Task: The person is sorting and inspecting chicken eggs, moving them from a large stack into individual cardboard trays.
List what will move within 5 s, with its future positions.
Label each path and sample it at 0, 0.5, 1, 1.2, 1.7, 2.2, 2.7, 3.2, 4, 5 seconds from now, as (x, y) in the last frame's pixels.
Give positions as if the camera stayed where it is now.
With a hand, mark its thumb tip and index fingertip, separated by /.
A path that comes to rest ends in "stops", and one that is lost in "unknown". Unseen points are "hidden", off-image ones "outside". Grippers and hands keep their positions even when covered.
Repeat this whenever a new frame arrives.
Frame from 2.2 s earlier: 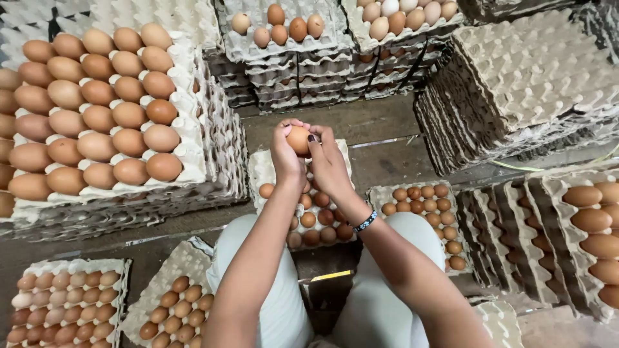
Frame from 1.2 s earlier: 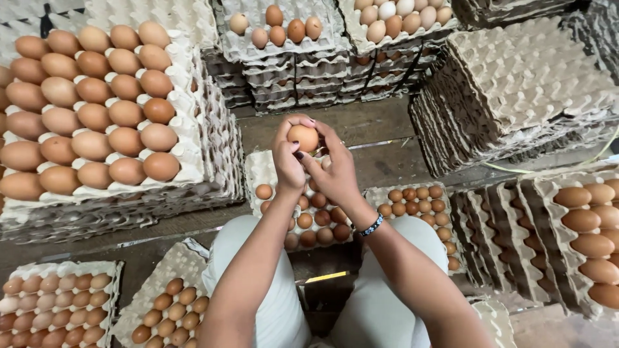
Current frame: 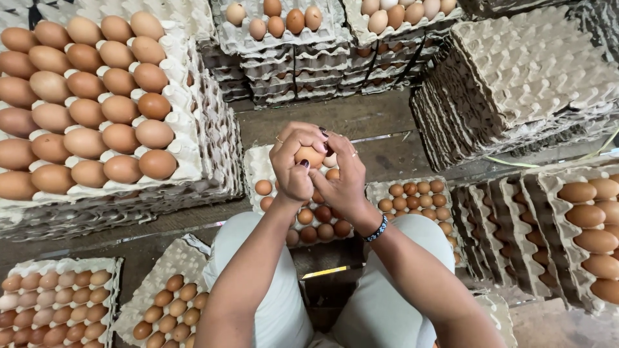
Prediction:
brown egg: (309, 157) (308, 158) (308, 159) (308, 160) (308, 159) (308, 158) (315, 147) (320, 147) (342, 139) (360, 212)
left hand: (308, 159)/(324, 152) (310, 161)/(323, 156) (310, 163)/(321, 157) (310, 165)/(321, 158) (312, 166)/(321, 158) (310, 163)/(321, 157) (305, 139)/(321, 145) (305, 129)/(305, 119) (323, 128)/(333, 123) (328, 141)/(331, 137)
right hand: (303, 166)/(322, 137) (302, 166)/(323, 138) (301, 167)/(320, 138) (303, 167)/(320, 139) (303, 167)/(320, 138) (303, 165)/(320, 137) (307, 162)/(323, 130) (310, 161)/(322, 133) (333, 152)/(341, 121) (361, 207)/(359, 206)

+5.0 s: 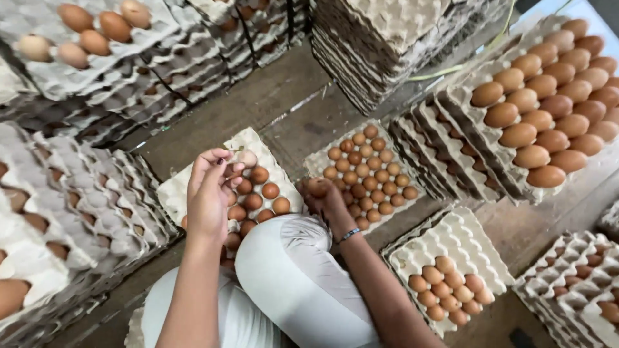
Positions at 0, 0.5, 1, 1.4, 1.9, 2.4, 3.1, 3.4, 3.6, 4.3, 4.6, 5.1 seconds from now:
brown egg: (317, 188) (327, 159) hidden hidden hidden hidden hidden hidden hidden hidden hidden hidden
left hand: (223, 161)/(226, 153) (233, 166)/(239, 159) (236, 166)/(241, 161) (229, 160)/(234, 154) (231, 160)/(236, 155) (233, 161)/(238, 155) (240, 161)/(246, 156) (239, 166)/(245, 154) (241, 166)/(248, 156) (238, 150)/(244, 141) stops
right hand: (316, 183)/(314, 182) (315, 164)/(320, 160) (316, 167)/(322, 153) (349, 159)/(356, 144) (347, 160)/(354, 151) (330, 149)/(339, 148) (323, 156)/(327, 162) (323, 154)/(329, 155) (335, 149)/(339, 146) (356, 142)/(355, 141) (322, 161)/(321, 150) (323, 157)/(327, 161)

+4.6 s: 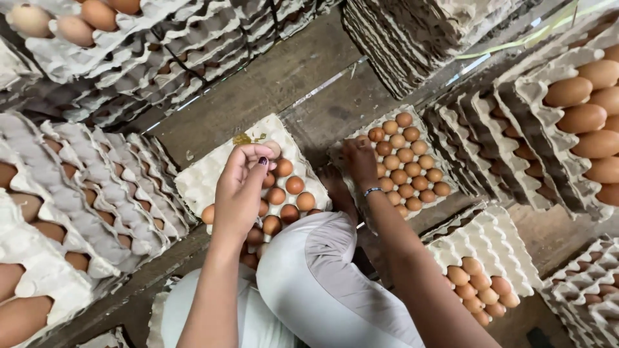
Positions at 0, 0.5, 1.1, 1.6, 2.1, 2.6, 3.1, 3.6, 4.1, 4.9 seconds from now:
beige cardboard egg tray: (450, 12) (450, 12) (450, 12) outside hidden (400, 319) outside hidden outside (544, 287)
torn cardboard egg tray: hidden hidden hidden hidden (463, 76) (311, 173) (338, 184) (326, 172) (326, 181) (217, 182)
left hand: (265, 162)/(274, 153) (263, 161)/(272, 152) (266, 171)/(274, 163) (260, 166)/(268, 156) (326, 235)/(321, 164) (342, 232)/(299, 155) (359, 262)/(346, 186) (338, 249)/(330, 180) (336, 250)/(323, 177) (195, 235)/(205, 166)
right hand: (343, 154)/(343, 142) (344, 150)/(349, 154) (413, 44)/outside outside (480, 199)/(501, 198) (349, 280)/(361, 242) (352, 247)/(363, 219) (487, 241)/(491, 193) (421, 227)/(460, 186) (562, 268)/(567, 250)

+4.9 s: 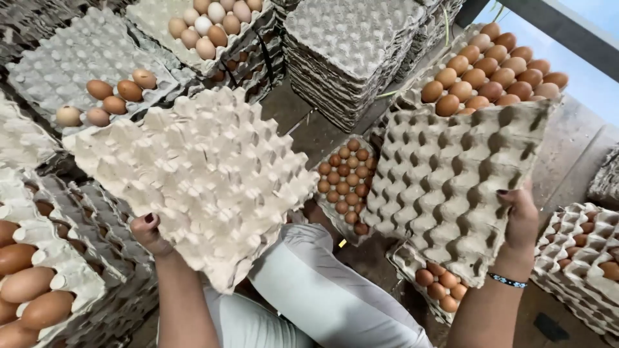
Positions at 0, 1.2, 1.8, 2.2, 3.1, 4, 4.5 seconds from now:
beige cardboard egg tray: (450, 184) (356, 172) (353, 168) (352, 170) (384, 171) stops
torn cardboard egg tray: (198, 179) (168, 181) (167, 177) (175, 177) (288, 182) (497, 83) (513, 77)
left hand: (187, 218)/(189, 171) (124, 212)/(119, 177) (124, 208)/(122, 173) (132, 205)/(127, 173) (209, 205)/(206, 192) (228, 181)/(240, 164) (234, 182)/(243, 167)
right hand: (507, 198)/(504, 182) (337, 192)/(333, 175) (334, 197)/(336, 180) (344, 200)/(359, 174) (364, 191)/(363, 181) (537, 122)/(533, 121) (488, 84)/(529, 55)

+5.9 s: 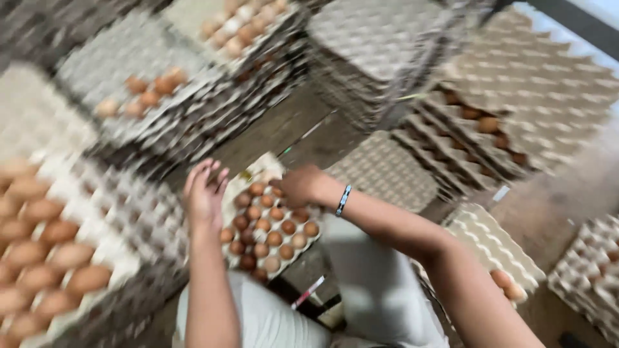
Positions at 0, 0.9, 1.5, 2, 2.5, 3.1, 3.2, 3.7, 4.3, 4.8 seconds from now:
torn cardboard egg tray: (532, 92) (537, 86) (539, 83) (562, 45) (385, 4) (361, 1) stops
small whitish scrap: hidden hidden (260, 228) (260, 228) (260, 228) (260, 228) (260, 228) (226, 198) (214, 205) (214, 205)
left hand: (205, 172)/(207, 163) (161, 200)/(161, 189) (193, 184)/(195, 174) (210, 174)/(215, 167) (209, 178)/(214, 168) (191, 179)/(193, 170) (189, 182)/(189, 172) (178, 196)/(178, 187) (180, 198)/(181, 187) (186, 196)/(186, 184)
right hand: (285, 202)/(279, 187) (275, 223)/(274, 217) (485, 128)/(530, 69) (515, 89)/(524, 59) (329, 64)/(337, 28) (272, 205)/(268, 198) (276, 222)/(270, 214) (244, 200)/(242, 192) (282, 191)/(279, 184) (279, 197)/(279, 185)

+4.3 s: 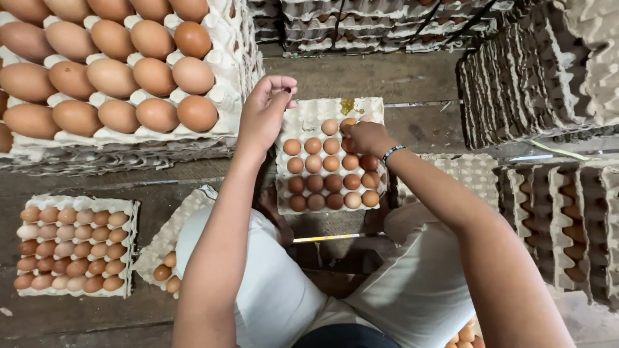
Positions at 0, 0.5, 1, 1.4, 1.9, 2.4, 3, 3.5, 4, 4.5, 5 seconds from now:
brown egg: (348, 145) (349, 147) (351, 133) (368, 144) (409, 125) hidden hidden (388, 131) (377, 130) (449, 99) (463, 110)
left hand: (287, 95)/(295, 83) (293, 98)/(301, 85) (343, 108)/(351, 102) (339, 95)/(361, 101) (335, 100)/(351, 95) (356, 109)/(357, 88) (380, 109)/(383, 111) (333, 73)/(341, 112) (285, 76)/(297, 73) (401, 129)/(402, 77) (390, 132)/(392, 82)
right hand: (349, 147)/(350, 139) (344, 151)/(350, 140) (360, 120)/(344, 114) (342, 147)/(340, 122) (355, 129)/(370, 87) (364, 97)/(338, 91) (401, 83)/(387, 81) (399, 92)/(371, 110) (336, 145)/(343, 103) (416, 102)/(394, 78) (408, 133)/(407, 93)

